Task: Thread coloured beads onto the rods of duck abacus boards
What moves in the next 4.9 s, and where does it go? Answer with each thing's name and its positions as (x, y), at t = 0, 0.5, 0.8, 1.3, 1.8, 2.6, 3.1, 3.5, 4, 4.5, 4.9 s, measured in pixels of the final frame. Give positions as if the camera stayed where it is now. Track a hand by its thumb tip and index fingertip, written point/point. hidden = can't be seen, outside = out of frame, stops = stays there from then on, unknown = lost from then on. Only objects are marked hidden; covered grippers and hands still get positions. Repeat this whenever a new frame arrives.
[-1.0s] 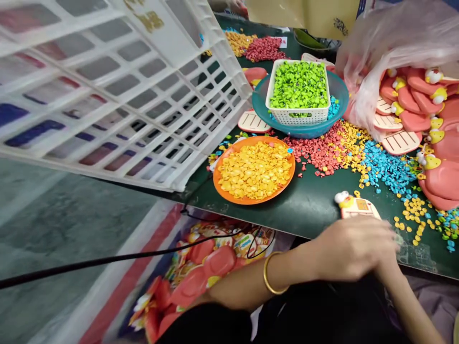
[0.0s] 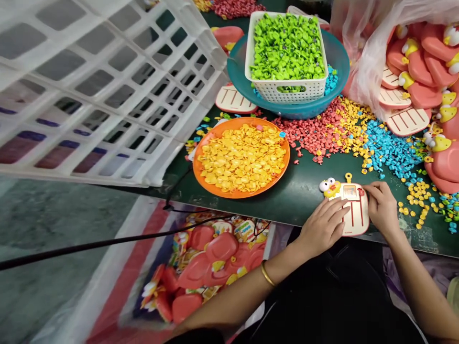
left hand: (343, 225)/(351, 210) (343, 222)/(348, 209) (343, 224)/(346, 200) (343, 224)/(346, 206) (348, 227)/(338, 214) (349, 226)/(346, 207) (348, 224)/(347, 203) (349, 222)/(344, 202) stops
right hand: (371, 191)/(359, 187) (359, 199)/(352, 198) (332, 173)/(331, 174) (364, 192)/(359, 192) (362, 195)/(353, 192) (336, 164)/(333, 163) (365, 187)/(363, 188) (362, 179)/(357, 174) (374, 183)/(366, 180) (363, 186)/(357, 186) (366, 187)/(360, 188)

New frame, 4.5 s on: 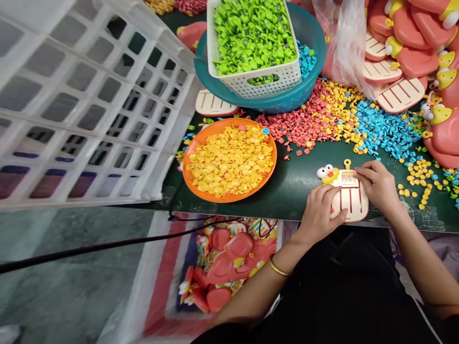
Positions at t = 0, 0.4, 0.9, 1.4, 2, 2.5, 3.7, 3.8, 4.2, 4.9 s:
duck abacus board, cream face and pink back: (349, 195) (348, 194) (348, 195) (346, 202) (341, 202) stops
left hand: (347, 210)/(341, 189) (348, 210)/(342, 190) (348, 210)/(339, 196) (348, 211)/(348, 193) (306, 158)/(303, 140) (271, 114)/(255, 113) (309, 165)/(285, 142) (307, 163)/(284, 143) (312, 162)/(286, 143) (289, 128)/(263, 121)
right hand: (357, 172)/(350, 173) (360, 174)/(355, 175) (363, 186)/(354, 181) (310, 157)/(305, 160) (306, 152)/(302, 152) (331, 149)/(327, 150) (236, 130)/(241, 130) (241, 132)/(245, 133) (245, 139)/(230, 137) (302, 121)/(285, 118)

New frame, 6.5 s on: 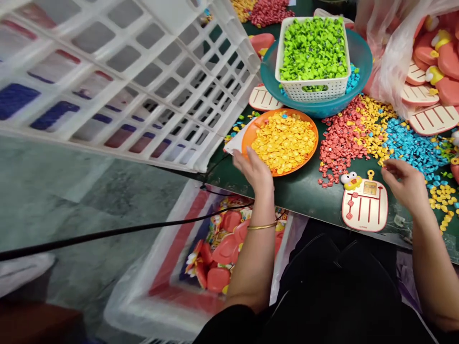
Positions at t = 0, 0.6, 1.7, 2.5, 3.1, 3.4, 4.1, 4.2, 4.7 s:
left hand: (248, 149)/(231, 147) (362, 210)/(361, 197) (363, 219)/(357, 215) (369, 212)/(367, 205) (367, 213)/(365, 200) (368, 214)/(371, 196) (367, 216)/(376, 200) (367, 216)/(378, 201) (371, 217)/(371, 203)
right hand: (384, 173)/(381, 168) (382, 189)/(376, 190) (359, 195)/(349, 199) (382, 186)/(372, 183) (369, 178)/(358, 175) (377, 154)/(365, 148) (386, 179)/(384, 182) (383, 182)/(383, 186) (383, 195)/(378, 191)

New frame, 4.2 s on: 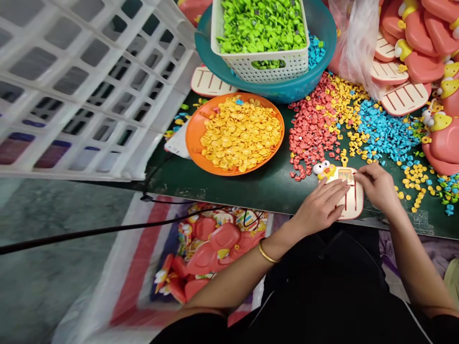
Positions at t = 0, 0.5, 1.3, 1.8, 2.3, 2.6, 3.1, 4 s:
left hand: (342, 207)/(353, 191) (346, 208)/(346, 193) (342, 203)/(340, 189) (346, 204)/(342, 193) (345, 203)/(340, 187) (344, 203)/(349, 186) (345, 202)/(341, 187) (348, 202)/(358, 187)
right hand: (357, 170)/(357, 175) (358, 184)/(353, 180) (357, 171)/(354, 171) (367, 166)/(361, 164) (352, 178)/(344, 176) (373, 169)/(366, 165) (354, 172)/(348, 173) (371, 156)/(368, 154)

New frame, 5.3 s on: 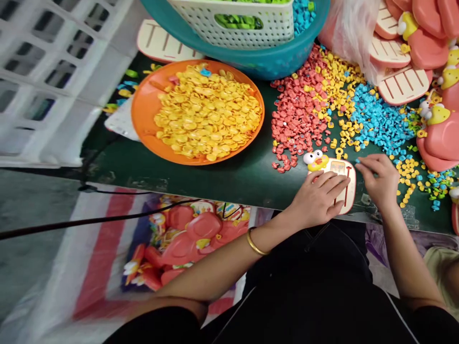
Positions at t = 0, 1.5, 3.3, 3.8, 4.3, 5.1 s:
pink-backed duck abacus board: (443, 137) (443, 137) outside (449, 56) (449, 56) (402, 122)
pink-backed duck abacus board: hidden hidden hidden outside outside (441, 120)
left hand: (344, 201)/(351, 182) (346, 206)/(346, 185) (452, 87)/(452, 69) (424, 114)/(437, 106) (398, 136)/(398, 131) (406, 115)/(395, 107)
right hand: (359, 160)/(355, 158) (357, 173)/(352, 171) outside (438, 133)/(426, 136) (416, 148)/(411, 146) (432, 135)/(429, 132)

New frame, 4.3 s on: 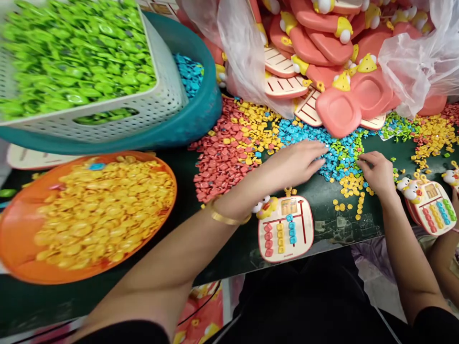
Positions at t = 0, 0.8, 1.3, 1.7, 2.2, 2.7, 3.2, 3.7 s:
pink-backed duck abacus board: (339, 112) (341, 140) (289, 58) (281, 58) (273, 76) stops
pink-backed duck abacus board: (371, 93) (370, 130) (365, 127) (357, 87) (352, 96) stops
left hand: (327, 162)/(331, 154) (333, 137)/(324, 131) (298, 62)/(274, 43) (315, 79)/(298, 43) (365, 143)/(367, 130) (383, 158)/(389, 154) (379, 160)/(375, 165) unknown
right hand: (359, 160)/(356, 159) (365, 145)/(365, 141) (377, 133)/(383, 129) (376, 80)/(378, 75) (397, 113)/(396, 108) (380, 198)/(388, 184) (370, 174)/(374, 161) (349, 153)/(355, 144)

